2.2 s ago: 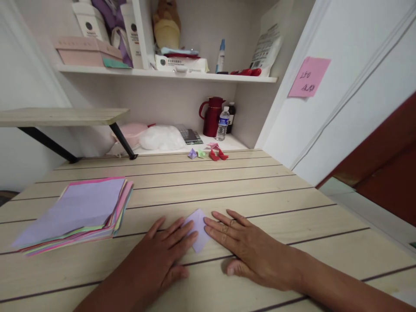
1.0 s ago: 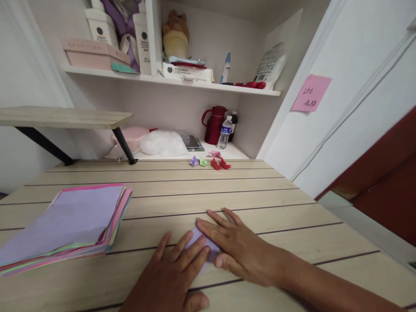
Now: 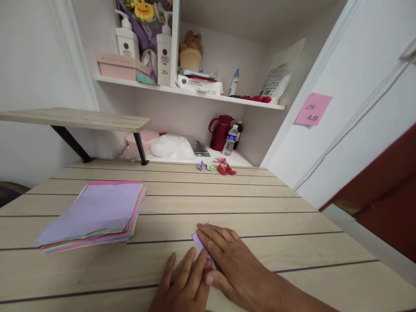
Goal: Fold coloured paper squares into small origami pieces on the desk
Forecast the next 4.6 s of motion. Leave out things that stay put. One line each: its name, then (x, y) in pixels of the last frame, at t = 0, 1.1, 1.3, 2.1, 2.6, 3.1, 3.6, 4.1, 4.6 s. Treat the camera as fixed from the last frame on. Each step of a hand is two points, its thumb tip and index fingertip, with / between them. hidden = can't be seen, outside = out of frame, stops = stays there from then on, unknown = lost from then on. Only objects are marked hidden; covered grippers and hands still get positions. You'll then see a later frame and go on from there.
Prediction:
folded lilac origami paper: (203, 245) outside outside outside outside outside stops
left hand: (208, 304)/(213, 272) outside outside outside outside outside outside outside outside
right hand: (206, 283)/(197, 235) outside/(252, 307) outside outside outside outside outside outside outside

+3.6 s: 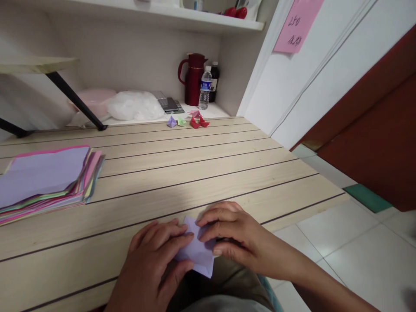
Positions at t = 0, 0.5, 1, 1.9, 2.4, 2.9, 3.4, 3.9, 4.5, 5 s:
left hand: (189, 259)/(196, 237) (184, 250)/(189, 242) (193, 264)/(189, 247) (194, 272)/(189, 250) (198, 278)/(192, 248) (191, 261)/(191, 249) (190, 261)/(192, 250) (199, 270)/(191, 251) (192, 255)/(188, 247) (181, 252)/(173, 238)
right hand: (210, 255)/(201, 246) (203, 252)/(198, 245) (212, 254)/(203, 246) (209, 256)/(202, 248) (210, 265)/(204, 251) (210, 265)/(204, 252) (205, 256)/(204, 251) (204, 247)/(205, 248) (197, 241)/(205, 242) (197, 228)/(202, 233)

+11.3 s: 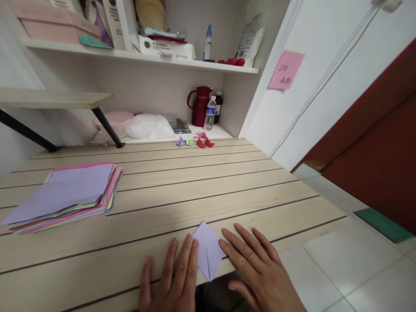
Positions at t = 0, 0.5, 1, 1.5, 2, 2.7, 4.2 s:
folded lilac origami paper: (207, 249) (204, 250) (216, 264) stops
left hand: (180, 279)/(195, 246) (186, 274)/(183, 248) outside/(215, 256) (209, 278)/(216, 258) (212, 279)/(215, 259) (205, 272)/(210, 260) (200, 284)/(212, 261)
right hand: (229, 274)/(219, 246) (237, 265)/(218, 245) (234, 286)/(220, 255) (236, 274)/(216, 256) (230, 270)/(217, 258) (217, 248)/(225, 255) (245, 284)/(231, 251)

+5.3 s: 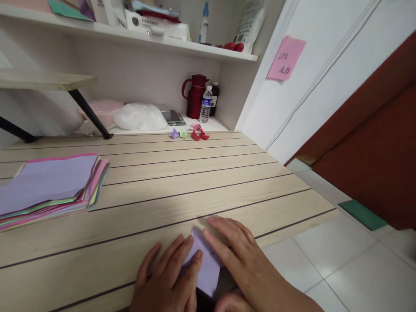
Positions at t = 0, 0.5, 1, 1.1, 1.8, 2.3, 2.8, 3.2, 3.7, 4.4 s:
folded lilac origami paper: (204, 262) (214, 243) (210, 242) (211, 264) (204, 253) (202, 256) (205, 250) (203, 247) stops
right hand: outside/(201, 236) (222, 249)/(217, 249) (251, 232)/(232, 228) (268, 244)/(251, 223) (218, 272)/(206, 248) (215, 249)/(213, 255) (213, 260)/(214, 255) (210, 242)/(213, 244) (207, 241)/(211, 240) (206, 235)/(213, 243)

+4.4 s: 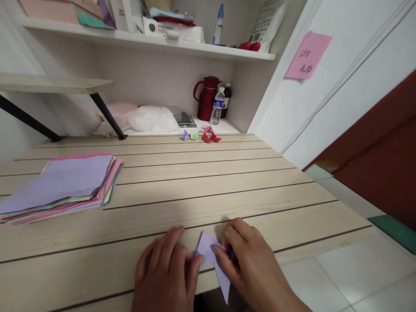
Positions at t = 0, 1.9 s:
left hand: (195, 256)/(190, 263) (213, 289)/(218, 258)
right hand: (218, 244)/(226, 253) (232, 253)/(211, 243)

